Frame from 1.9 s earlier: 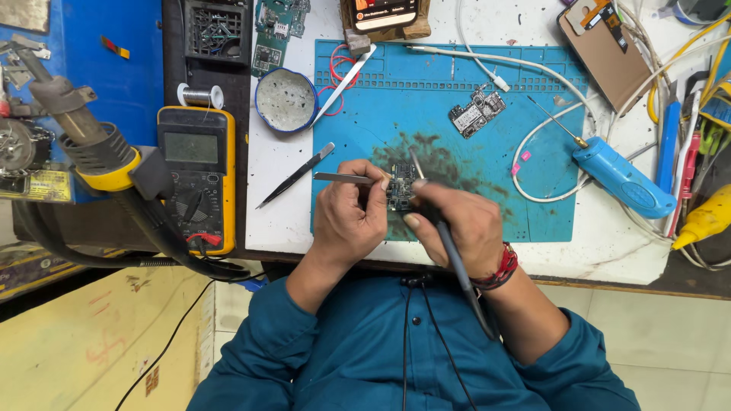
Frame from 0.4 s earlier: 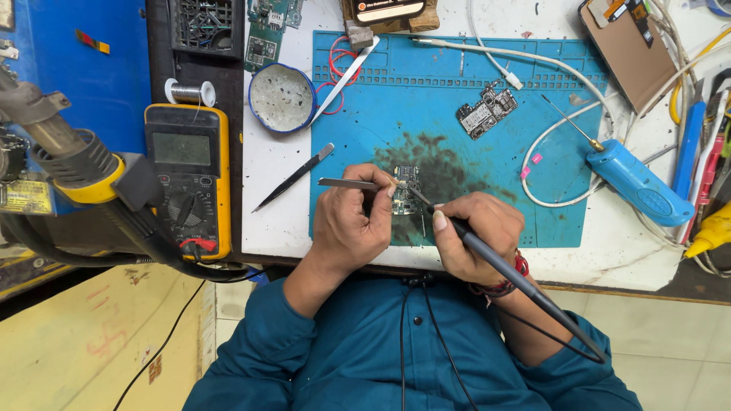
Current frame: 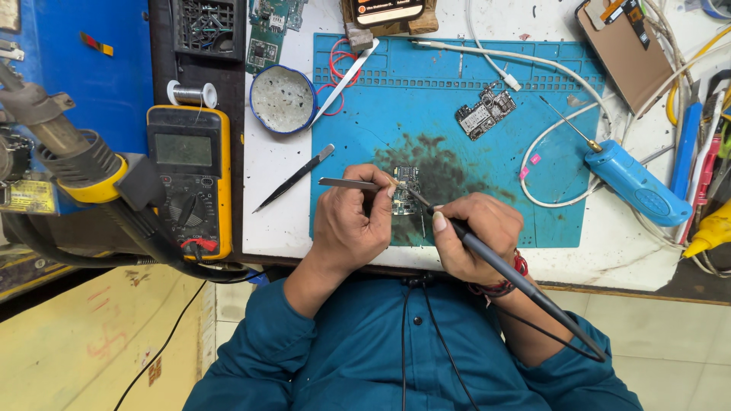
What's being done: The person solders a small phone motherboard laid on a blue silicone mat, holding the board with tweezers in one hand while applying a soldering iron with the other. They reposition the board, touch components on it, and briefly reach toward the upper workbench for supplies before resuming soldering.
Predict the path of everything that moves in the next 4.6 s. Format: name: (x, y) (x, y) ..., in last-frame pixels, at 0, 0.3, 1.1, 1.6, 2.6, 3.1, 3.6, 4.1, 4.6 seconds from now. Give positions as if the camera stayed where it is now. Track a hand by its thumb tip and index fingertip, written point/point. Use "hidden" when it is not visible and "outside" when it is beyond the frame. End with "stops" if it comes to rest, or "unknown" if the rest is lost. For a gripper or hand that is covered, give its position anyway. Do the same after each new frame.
right hand: (439, 212)/(447, 213) (438, 211)/(446, 212) (436, 209)/(443, 207) (431, 208)/(438, 203) (431, 207)/(438, 203) (438, 210)/(453, 199) (434, 208)/(442, 205) stops

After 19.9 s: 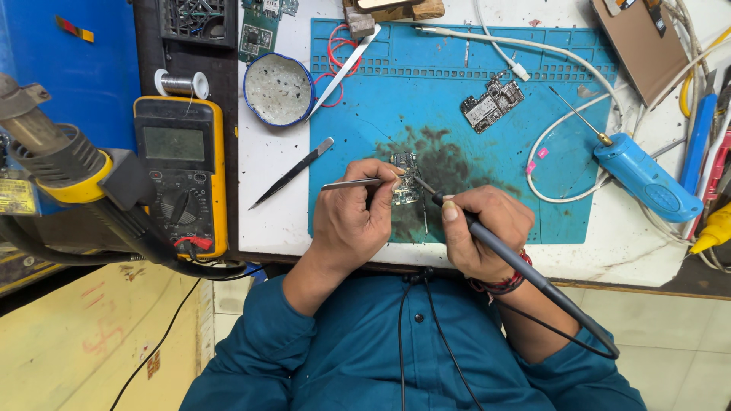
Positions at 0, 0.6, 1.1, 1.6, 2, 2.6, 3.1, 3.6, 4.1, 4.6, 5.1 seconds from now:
gray soldering iron: (516, 261) (516, 261) (517, 261) (517, 261) (517, 261) (514, 261) (481, 240) (433, 218) (466, 213) (514, 269) (514, 271)
silver metal tweezers: (363, 183) (362, 182) (363, 184) (363, 184) (363, 184) (362, 182) (347, 181) (318, 184) (323, 180) (357, 187) (363, 189)
left hand: (395, 178)/(386, 174) (395, 178)/(386, 173) (397, 179)/(387, 173) (396, 179)/(386, 173) (396, 179)/(386, 173) (395, 179)/(385, 172) (385, 178)/(376, 170) (358, 177)/(339, 169) (367, 177)/(355, 164) (390, 184)/(383, 177) (395, 185)/(386, 177)
right hand: (450, 199)/(456, 206) (449, 199)/(455, 206) (449, 199)/(457, 205) (448, 200)/(456, 207) (450, 200)/(455, 206) (448, 199)/(453, 205) (441, 192)/(443, 174) (408, 203)/(410, 160) (432, 185)/(468, 146) (456, 214)/(462, 213) (447, 217)/(454, 215)

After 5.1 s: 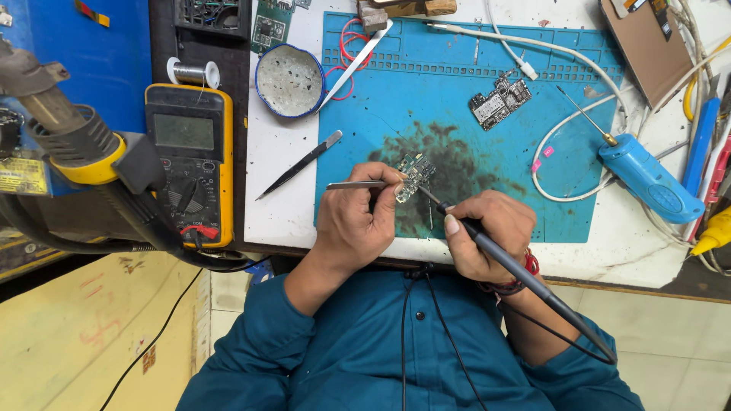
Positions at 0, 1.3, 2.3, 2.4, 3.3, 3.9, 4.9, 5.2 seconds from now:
right hand: (451, 216)/(457, 213) (449, 215)/(457, 211) (448, 213)/(453, 209) (447, 212)/(455, 208) (461, 202)/(468, 193) (453, 216)/(461, 215) stops

